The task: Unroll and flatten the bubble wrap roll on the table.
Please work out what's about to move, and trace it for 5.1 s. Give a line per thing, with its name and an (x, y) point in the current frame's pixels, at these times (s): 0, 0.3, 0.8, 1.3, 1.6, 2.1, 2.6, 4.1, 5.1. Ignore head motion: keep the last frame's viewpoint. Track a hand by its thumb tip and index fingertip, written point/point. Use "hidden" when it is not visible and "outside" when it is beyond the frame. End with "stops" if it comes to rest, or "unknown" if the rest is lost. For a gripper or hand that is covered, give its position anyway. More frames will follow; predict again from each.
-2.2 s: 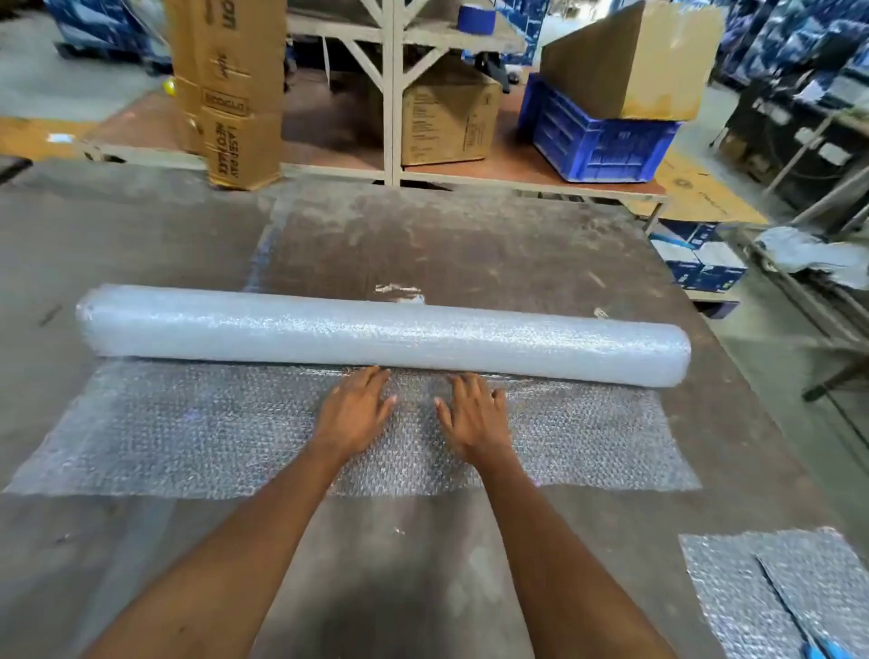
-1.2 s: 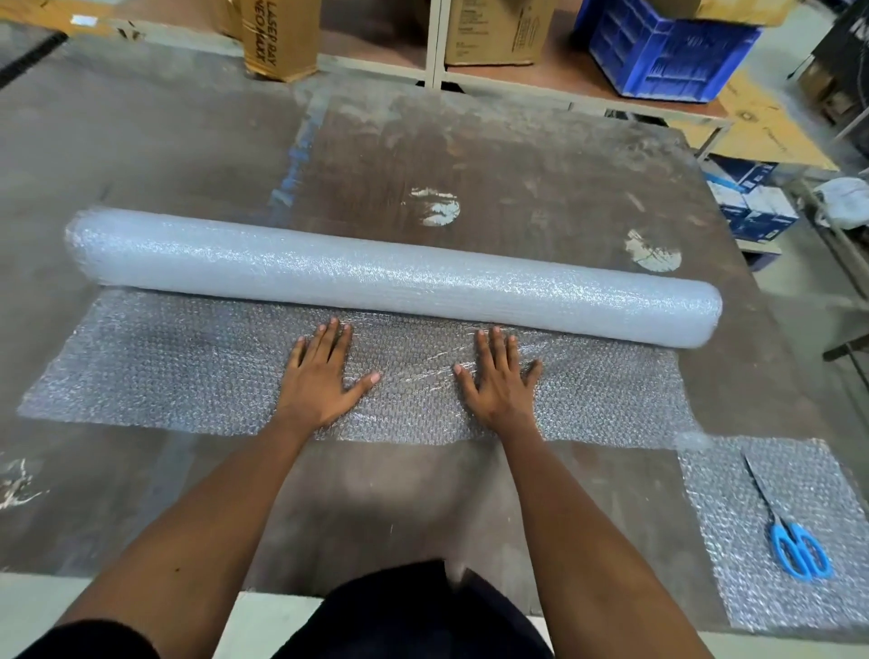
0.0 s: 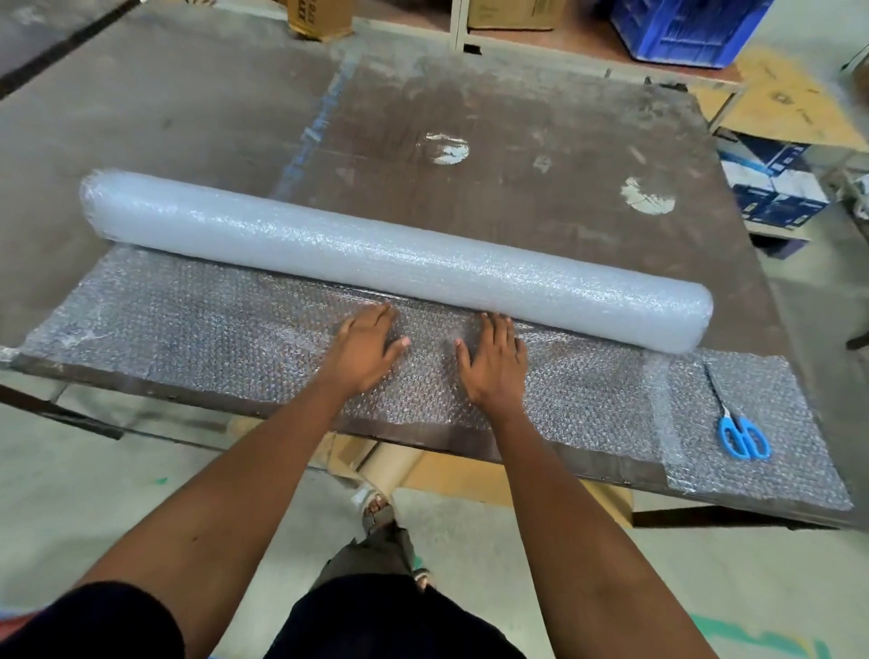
bubble wrap roll with unrolled sheet: (401, 268) (395, 260) (410, 247) (427, 237) (444, 231) (454, 210) (448, 210) (389, 185) (391, 166)
left hand: (407, 339)/(394, 307) (473, 335)/(474, 307) (499, 318)/(499, 297) (533, 321)/(527, 286) (559, 322)/(565, 281) (566, 297)/(556, 266) (565, 312)/(550, 272) (360, 244)/(343, 209) (278, 229)/(258, 185)
right hand: (461, 339)/(489, 316) (495, 326)/(502, 315) (503, 324)/(517, 309) (565, 328)/(566, 302) (562, 314)/(581, 294) (593, 283)/(598, 268) (573, 270)/(578, 271) (400, 221)/(415, 209) (281, 220)/(284, 200)

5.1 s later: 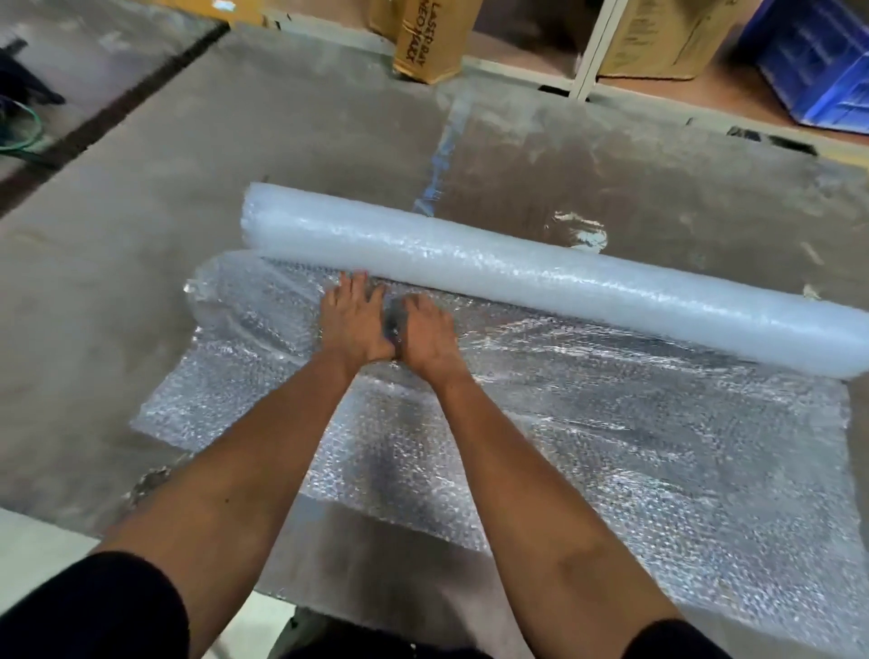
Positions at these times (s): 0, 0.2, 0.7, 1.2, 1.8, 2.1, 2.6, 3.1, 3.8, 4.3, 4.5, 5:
bubble wrap roll with unrolled sheet: (543, 280) (529, 281) (498, 242) (498, 240) (521, 246) (538, 251) (547, 255) (545, 246) (590, 257) (622, 264) (648, 268) (639, 281)
left hand: (397, 343)/(375, 286) (365, 316)/(358, 282) (343, 303)/(341, 222) (360, 267)/(347, 229) (410, 274)/(402, 242) (471, 278)/(470, 264) (520, 319)/(530, 287) (573, 328)/(593, 289) (671, 341)/(633, 309) (742, 357)/(725, 330) (759, 370)/(742, 340) (740, 485)/(723, 434)
right hand: (402, 334)/(405, 306) (374, 301)/(389, 286) (338, 292)/(372, 252) (358, 273)/(394, 251) (418, 281)/(458, 263) (482, 286)/(488, 276) (548, 314)/(553, 299) (609, 329)/(622, 312) (705, 352)/(727, 345) (755, 359)/(762, 344) (806, 385)/(795, 373) (769, 476)/(789, 445)

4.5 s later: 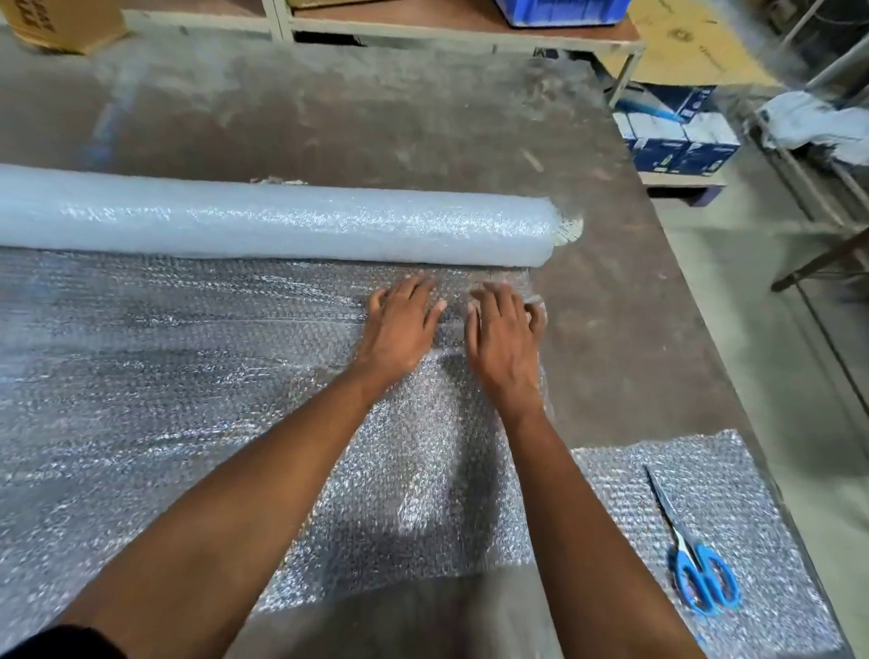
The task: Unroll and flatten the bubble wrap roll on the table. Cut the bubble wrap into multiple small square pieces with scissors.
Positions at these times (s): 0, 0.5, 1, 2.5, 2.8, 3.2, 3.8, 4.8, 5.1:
bubble wrap roll with unrolled sheet: (278, 227) (238, 243) (171, 276) (159, 270) (98, 283) (89, 276) (63, 288) (120, 334) (257, 349)
left hand: (440, 305)/(431, 276) (430, 435)/(408, 386) (334, 552)/(319, 497) outside outside outside outside outside/(354, 657) outside/(526, 645)
right hand: (477, 309)/(479, 297) (457, 415)/(480, 375) (389, 554)/(424, 491) outside/(41, 537) outside/(3, 554) outside outside outside/(418, 620) outside/(591, 632)

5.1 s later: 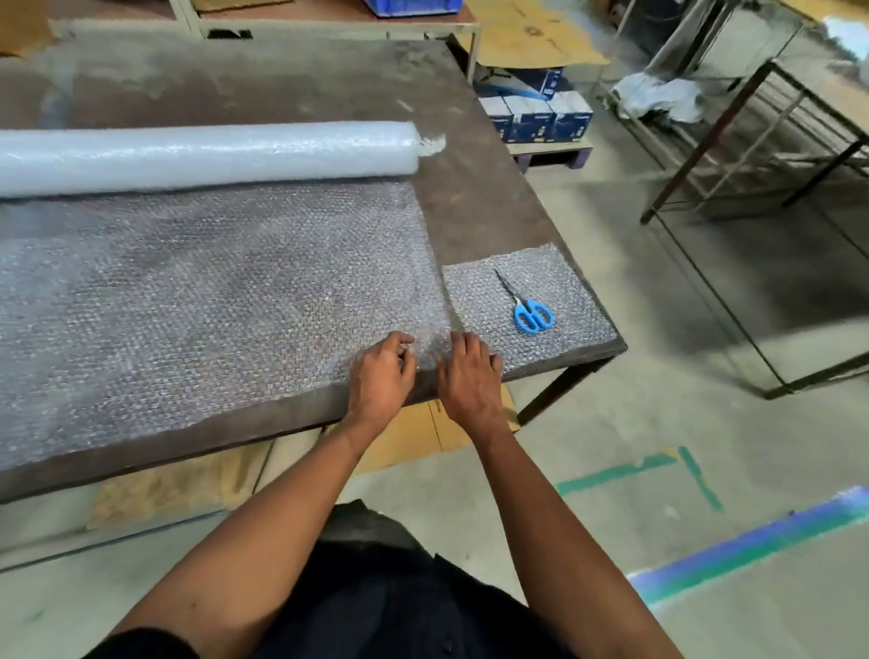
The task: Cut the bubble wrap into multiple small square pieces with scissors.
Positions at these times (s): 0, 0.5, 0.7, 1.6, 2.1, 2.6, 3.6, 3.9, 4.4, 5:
bubble wrap roll with unrolled sheet: (210, 160) (287, 141) stops
small square bubble wrap piece: (527, 306) (527, 306) (501, 318) (511, 322) (476, 308) (418, 312) (373, 331) (377, 332) (364, 332) (364, 332)
blue-handled scissors: (523, 304) (507, 298) (503, 304) (484, 262) (465, 253) (408, 253) (356, 276) (339, 267) (400, 310) (424, 298)
left hand: (413, 351)/(414, 341) (489, 309)/(462, 310) (489, 320)/(456, 305) (501, 284)/(498, 254) (491, 310)/(478, 328) (383, 329)/(380, 339) (326, 360)/(325, 371) (336, 358)/(303, 376) (376, 317)/(369, 325) (415, 282)/(426, 288)
right hand: (448, 360)/(458, 339) (516, 313)/(525, 299) (510, 305)/(525, 290) (480, 261)/(481, 261) (460, 246)/(448, 250) (391, 241)/(391, 243) (334, 266)/(347, 271) (338, 264)/(336, 247) (385, 280)/(372, 286) (450, 271)/(443, 265)

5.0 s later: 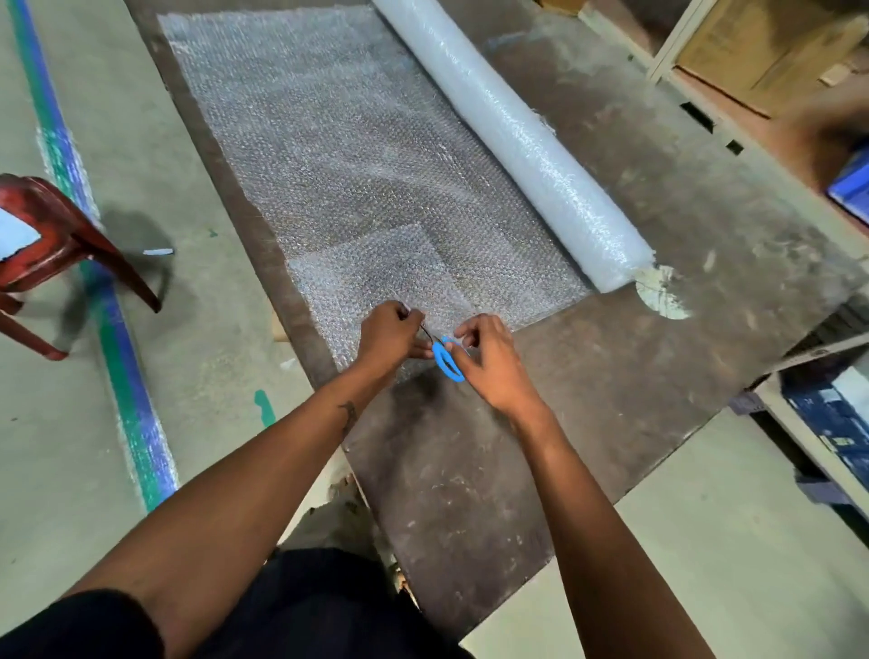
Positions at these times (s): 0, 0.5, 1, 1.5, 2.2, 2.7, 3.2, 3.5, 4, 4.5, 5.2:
blue-handled scissors: (439, 349) (492, 330) (531, 363) (538, 381) (522, 360) (519, 353) (507, 344) (507, 334) (497, 326) (489, 316) (484, 303)
left hand: (421, 312)/(417, 326) (475, 287)/(472, 307) (494, 355)/(480, 337) (479, 338)/(473, 344) (485, 340)/(480, 336) (484, 335)/(476, 332) (485, 334)/(476, 334) (487, 332)/(476, 333) (486, 332)/(476, 333) (484, 333)/(472, 334) (476, 332)/(470, 332)
right hand: (454, 348)/(460, 339) (490, 341)/(487, 348) (526, 367)/(529, 393) (536, 376)/(540, 412) (521, 359)/(522, 388) (517, 348)/(518, 384) (507, 342)/(505, 368) (506, 327)/(507, 361) (497, 325)/(496, 351) (489, 312)/(486, 339) (483, 298)/(484, 326)

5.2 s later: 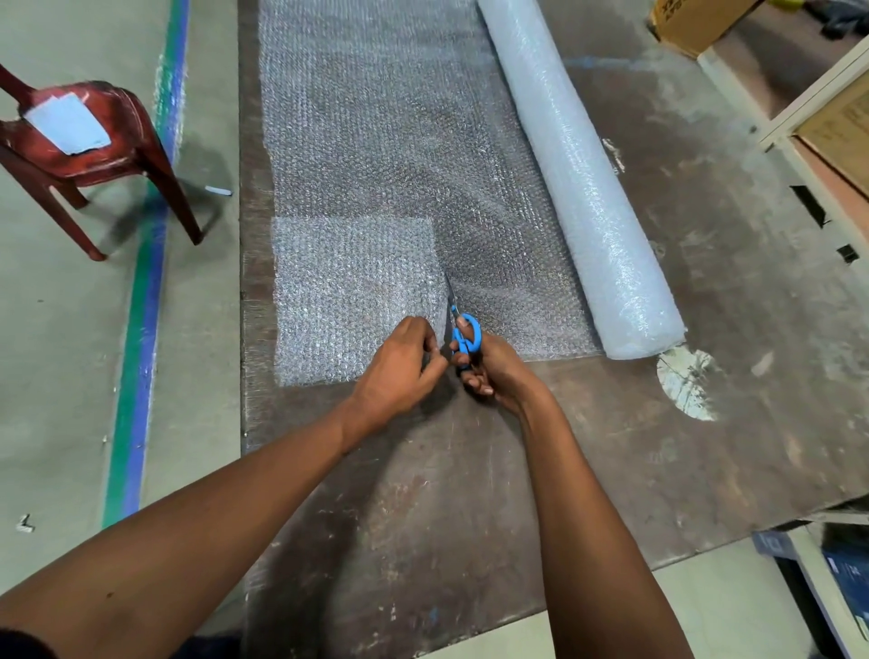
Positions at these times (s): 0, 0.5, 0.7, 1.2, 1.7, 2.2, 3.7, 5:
blue-handled scissors: (460, 323) (456, 301) (457, 296) (451, 290) (448, 278) (444, 263) (425, 243) (425, 224)
left hand: (437, 352)/(430, 350) (438, 351)/(430, 348) (435, 323)/(427, 314) (421, 293)/(401, 245) (422, 296)/(400, 243) (421, 297)/(399, 243) (393, 264)/(405, 220) (382, 252)/(403, 225)
right hand: (460, 318)/(452, 348) (454, 297)/(448, 327) (455, 292)/(447, 328) (451, 285)/(445, 317) (445, 268)/(440, 300) (439, 253)/(434, 288) (426, 239)/(418, 269) (425, 219)/(416, 254)

